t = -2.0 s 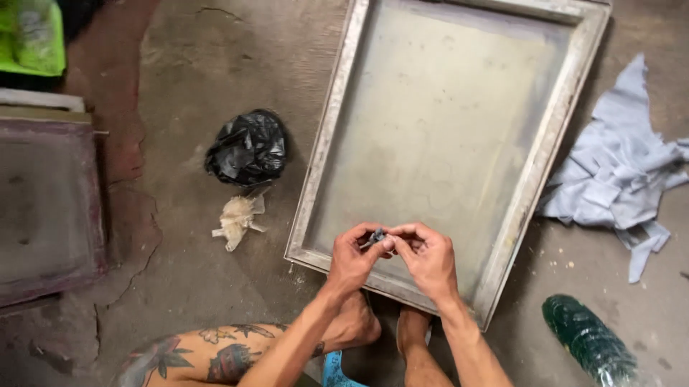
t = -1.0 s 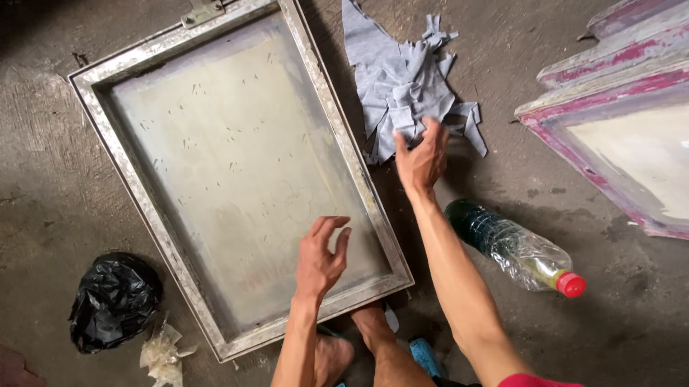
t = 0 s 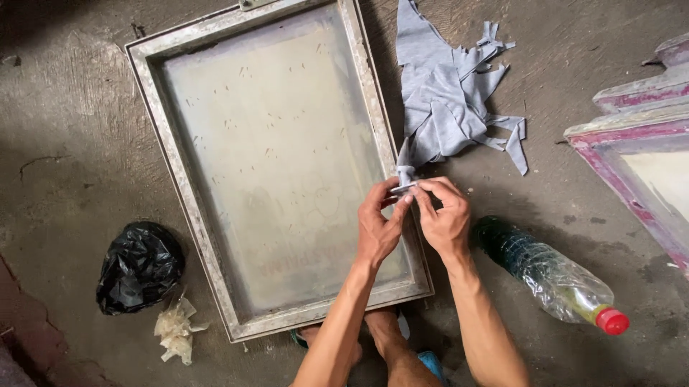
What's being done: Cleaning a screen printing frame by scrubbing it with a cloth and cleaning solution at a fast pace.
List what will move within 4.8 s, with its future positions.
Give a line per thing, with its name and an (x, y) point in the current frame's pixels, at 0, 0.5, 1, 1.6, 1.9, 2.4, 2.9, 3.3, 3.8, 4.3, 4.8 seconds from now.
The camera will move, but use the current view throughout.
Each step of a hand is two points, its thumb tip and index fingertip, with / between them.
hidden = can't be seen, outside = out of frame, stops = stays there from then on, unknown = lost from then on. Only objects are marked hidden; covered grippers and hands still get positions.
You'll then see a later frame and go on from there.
plastic bottle of green liquid with red cap: (547, 274) (547, 274) (547, 274) (547, 274) (546, 273) (459, 210) (424, 241) (438, 263) (482, 241) (523, 247) (520, 247)
small grey cloth scrap: (404, 187) (453, 199) (395, 221) (373, 207) (346, 184) (363, 154) (366, 151) (368, 159) (364, 153) (365, 159) (344, 85)
left hand: (414, 197)/(404, 176) (457, 204)/(456, 185) (391, 204)/(394, 219) (368, 203)/(358, 196) (351, 191)/(345, 171) (375, 169)/(365, 133) (372, 188)/(364, 184) (366, 189)/(367, 205) (366, 181)/(365, 157) (355, 145)/(354, 133) (323, 59)/(332, 43)
right hand: (415, 186)/(415, 187) (461, 198)/(459, 198) (395, 202)/(404, 221) (404, 224)/(404, 240) (511, 284)/(555, 301) (440, 227)/(455, 182) (385, 233)/(419, 208) (399, 252)/(435, 217) (464, 257)/(477, 233) (498, 253)/(532, 239) (493, 247)/(519, 233)

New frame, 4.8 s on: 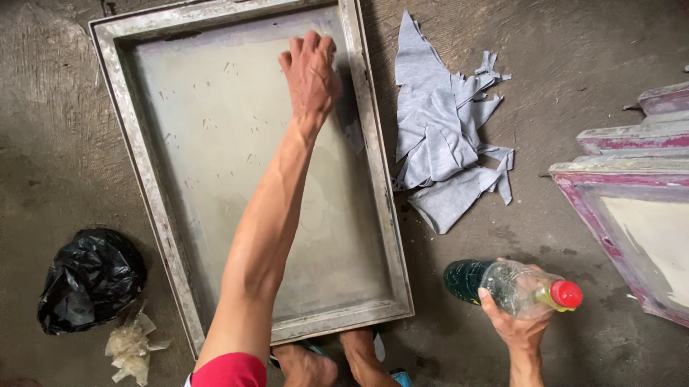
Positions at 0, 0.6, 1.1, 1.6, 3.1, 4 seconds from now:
plastic bottle of green liquid with red cap: (508, 287) (568, 288) stops
small grey cloth scrap: (340, 102) (348, 114) (347, 120) (347, 88) (349, 129) (349, 147)
left hand: (320, 73)/(331, 57) (354, 146)/(357, 130) (363, 160)/(356, 124) (366, 130)/(353, 94) (369, 178)/(356, 136) (368, 192)/(353, 149)
right hand: (481, 284)/(507, 272) (546, 276)/(597, 284) (454, 288)/(478, 281) (392, 275)/(405, 258) stops

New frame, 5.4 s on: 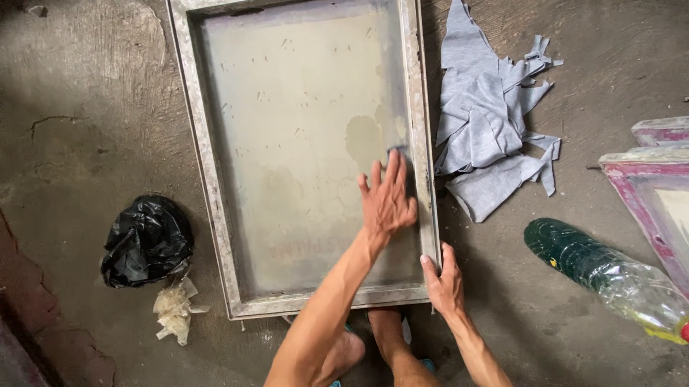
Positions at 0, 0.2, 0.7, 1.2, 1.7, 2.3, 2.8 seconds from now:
small grey cloth scrap: (396, 157) (396, 132) (406, 192) (407, 170) (406, 210) (412, 227) (411, 225)
left hand: (414, 200)/(402, 159) (410, 179)/(401, 136) (415, 243)/(412, 198) (412, 225)/(412, 177) (407, 264)/(411, 221) (407, 269)/(415, 238) (408, 231)/(408, 238)

